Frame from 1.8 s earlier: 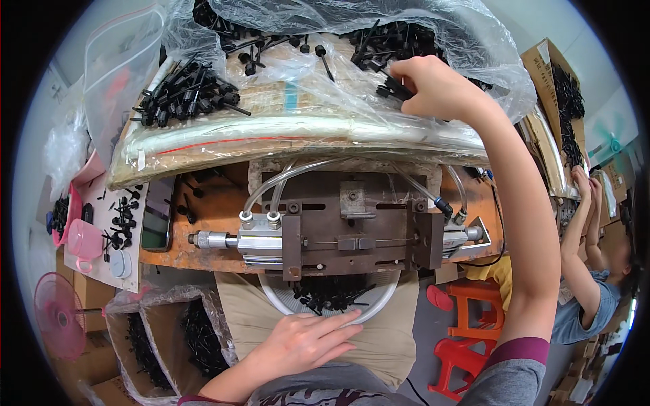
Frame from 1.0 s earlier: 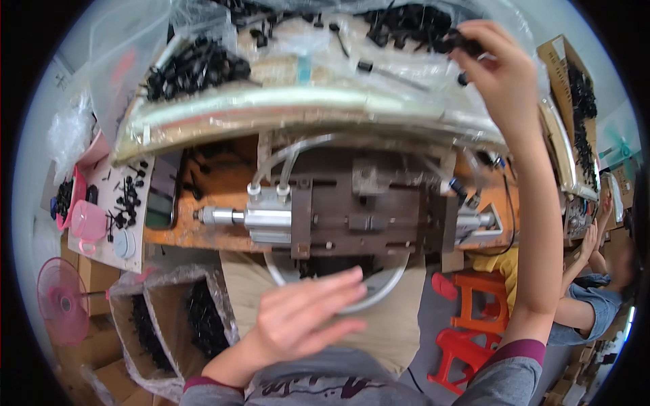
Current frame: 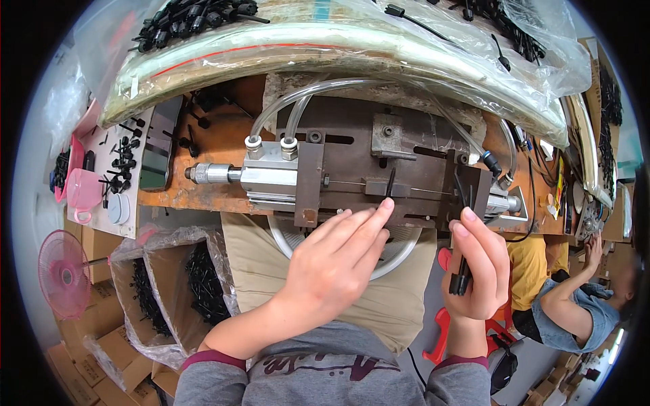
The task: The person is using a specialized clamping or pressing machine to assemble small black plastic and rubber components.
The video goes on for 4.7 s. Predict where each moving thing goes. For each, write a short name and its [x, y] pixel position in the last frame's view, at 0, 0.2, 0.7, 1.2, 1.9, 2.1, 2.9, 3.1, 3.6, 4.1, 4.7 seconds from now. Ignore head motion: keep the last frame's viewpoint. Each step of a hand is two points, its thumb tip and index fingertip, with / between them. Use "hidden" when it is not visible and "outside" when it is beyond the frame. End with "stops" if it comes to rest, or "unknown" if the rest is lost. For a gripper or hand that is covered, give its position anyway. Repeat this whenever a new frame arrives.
bunch of black plastic stems: [462, 254] [458, 262] [439, 259] [433, 236] hidden hidden hidden hidden hidden hidden hidden
black capped plastic stem: hidden hidden [437, 257] [406, 250] [388, 184] [388, 183] hidden hidden hidden hidden hidden
black capped plastic stem: hidden hidden hidden hidden [430, 231] [415, 228] [389, 184] [390, 184] [377, 259] [362, 271] [363, 259]
left hand: [375, 251]/[382, 231] [376, 246]/[380, 228] [374, 245]/[380, 227] [387, 295]/[397, 269] [372, 243]/[382, 226] [371, 245]/[381, 229] [366, 320]/[369, 293] [366, 319]/[366, 295] [368, 286]/[373, 264] [358, 292]/[361, 278] [354, 307]/[351, 268]
right hand: [449, 241]/[459, 222] [441, 249]/[458, 240] [428, 249]/[437, 246] [414, 251]/[417, 240] [405, 269]/[418, 252] [402, 268]/[407, 253] [387, 247]/[389, 232] [388, 247]/[390, 232] [365, 309]/[375, 293] [374, 258]/[358, 232] [388, 223]/[373, 218]

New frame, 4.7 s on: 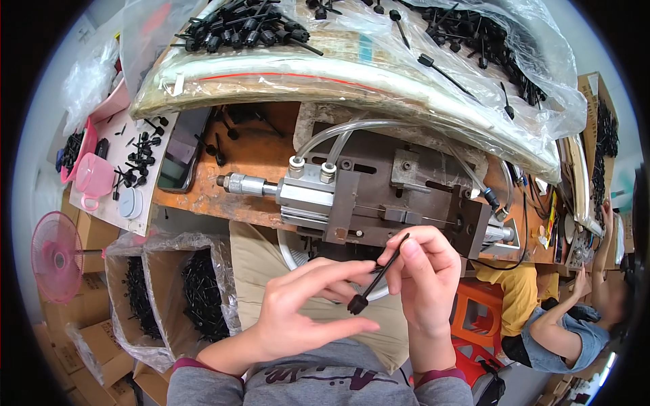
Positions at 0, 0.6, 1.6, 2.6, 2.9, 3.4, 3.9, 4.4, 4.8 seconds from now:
black capped plastic stem: [381, 274] [390, 309] [396, 298] [407, 266] [402, 220] [401, 211] [407, 218] hidden hidden
black capped plastic stem: [446, 76] [446, 76] [446, 76] [446, 76] [446, 76] [446, 76] [427, 151] [401, 224] [381, 270]
left hand: [368, 317]/[370, 282] [359, 346]/[373, 332] [362, 340]/[374, 326] [375, 310]/[386, 295] [383, 273]/[391, 256] [383, 263]/[391, 251] [390, 274]/[391, 263] [389, 300]/[377, 248] [365, 291]/[369, 273]
right hand: [405, 244]/[392, 239] [448, 237]/[430, 241] [422, 270]/[402, 267] [407, 276]/[406, 263] [421, 272]/[422, 260] [477, 253]/[478, 243] [454, 76]/[458, 71] [447, 202]/[440, 193] [449, 187]/[447, 172]

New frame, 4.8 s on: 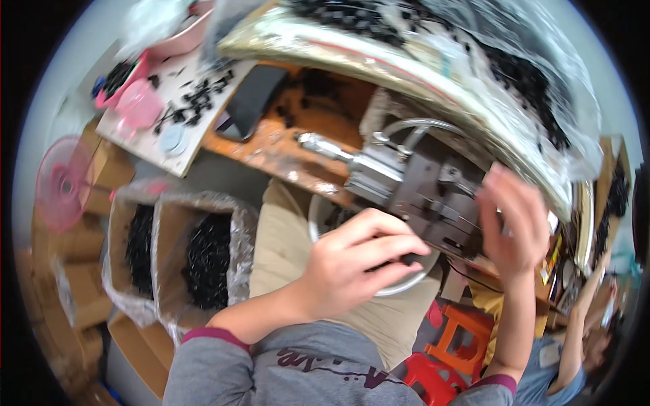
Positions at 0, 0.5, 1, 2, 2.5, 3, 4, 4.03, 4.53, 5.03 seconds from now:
black capped plastic stem: [414, 257] [438, 212] [437, 209] hidden hidden hidden hidden hidden hidden hidden
black capped plastic stem: hidden [549, 149] [527, 164] [438, 208] [446, 211] hidden hidden hidden hidden hidden
black capped plastic stem: [476, 68] [476, 68] [476, 68] [485, 64] [490, 63] [467, 159] [433, 211] [434, 211] [435, 209] hidden
bunch of black plastic stems: hidden hidden hidden hidden hidden [495, 69] [503, 110] [503, 110] [539, 98] [518, 135]
left hand: [409, 266]/[421, 246] [418, 257]/[428, 242] [418, 252]/[428, 240] [469, 59]/[466, 59] [486, 62]/[483, 55] [447, 203]/[473, 160] [417, 257]/[429, 243] [417, 255]/[429, 242] [420, 255]/[429, 242] outside
right hand: [491, 191]/[494, 177] [530, 140]/[531, 135] [508, 195]/[519, 177] [421, 257]/[429, 244] [446, 248]/[452, 236] [514, 79]/[496, 48] [513, 127]/[513, 111] [514, 127]/[514, 111] [523, 101]/[532, 100] [530, 140]/[531, 123]

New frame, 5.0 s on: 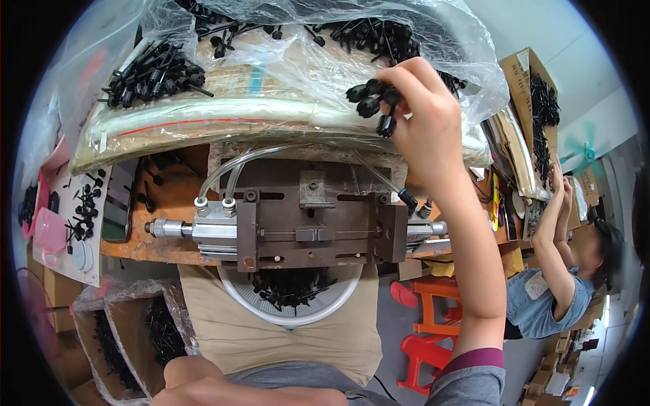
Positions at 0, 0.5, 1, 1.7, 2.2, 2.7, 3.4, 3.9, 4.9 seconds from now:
bunch of black plastic stems: [374, 104] [374, 110] [391, 125] [347, 298] [388, 284] [381, 291] [373, 307] [365, 315] [367, 314]
black capped plastic stem: hidden hidden hidden [338, 279] [317, 237] [317, 230] [323, 248] [322, 303] [315, 306]
right hand: [394, 102]/[383, 82] [391, 104]/[380, 82] [400, 116]/[392, 95] [339, 280]/[337, 259] [369, 267]/[380, 251] [364, 280]/[372, 268] [359, 287]/[364, 285] [349, 294]/[356, 296] [349, 298]/[360, 295]

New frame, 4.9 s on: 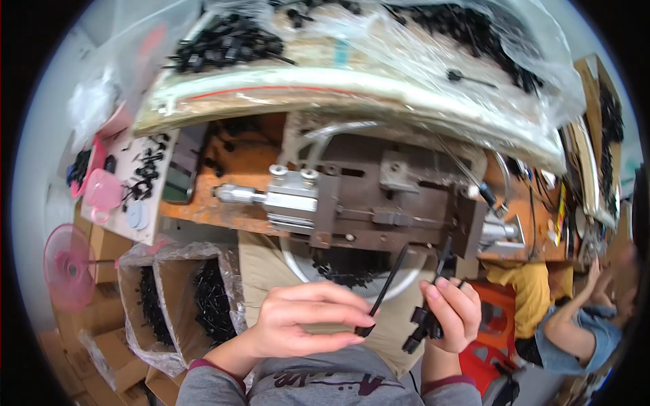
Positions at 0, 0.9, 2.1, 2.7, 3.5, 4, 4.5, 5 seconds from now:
bunch of black plastic stems: [429, 310] [424, 305] [439, 292] [448, 294] hidden hidden hidden hidden
black capped plastic stem: hidden hidden [429, 298] [394, 223] [376, 239] hidden hidden hidden
left hand: [357, 338]/[366, 319] [398, 326]/[412, 294] [383, 277]/[391, 250] [381, 276]/[387, 257] [367, 251]/[374, 246] [366, 301]/[379, 290] [350, 284]/[350, 274] [336, 270]/[335, 263]
right hand: [414, 290]/[428, 288] [415, 287]/[426, 276] [426, 273]/[437, 269] [431, 270]/[450, 264] [421, 299]/[438, 291] [459, 311]/[475, 307] [453, 312]/[469, 310] [436, 309]/[448, 310]

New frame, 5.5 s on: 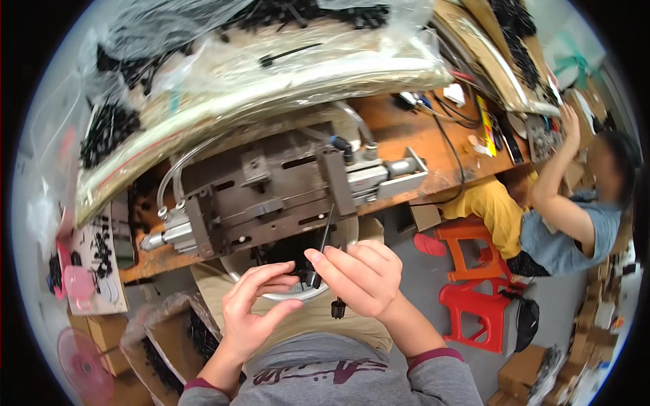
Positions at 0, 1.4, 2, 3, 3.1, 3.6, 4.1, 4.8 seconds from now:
black capped plastic stem: [286, 54] [286, 54] [286, 54] [283, 110] [282, 194] [279, 199] [279, 199] hidden
black capped plastic stem: [323, 246] [276, 201] hidden hidden hidden hidden hidden hidden
black capped plastic stem: hidden [305, 227] [278, 200] hidden hidden hidden hidden hidden
round white mesh basket: [287, 261] [287, 261] [287, 261] [287, 261] [287, 261] [287, 261] [288, 267] [300, 265]
left hand: [301, 300]/[287, 270] [288, 255]/[283, 238] [304, 323]/[296, 297] [299, 320]/[298, 295] [301, 319]/[300, 295] [306, 319]/[305, 298] [294, 308]/[292, 293] [289, 301]/[291, 295]
right hand: [321, 269]/[313, 253] [303, 269]/[305, 252] [290, 250]/[288, 239] [291, 144]/[283, 116] [296, 231]/[279, 213] [298, 251]/[288, 237] [297, 250]/[288, 236] [301, 273]/[292, 264]

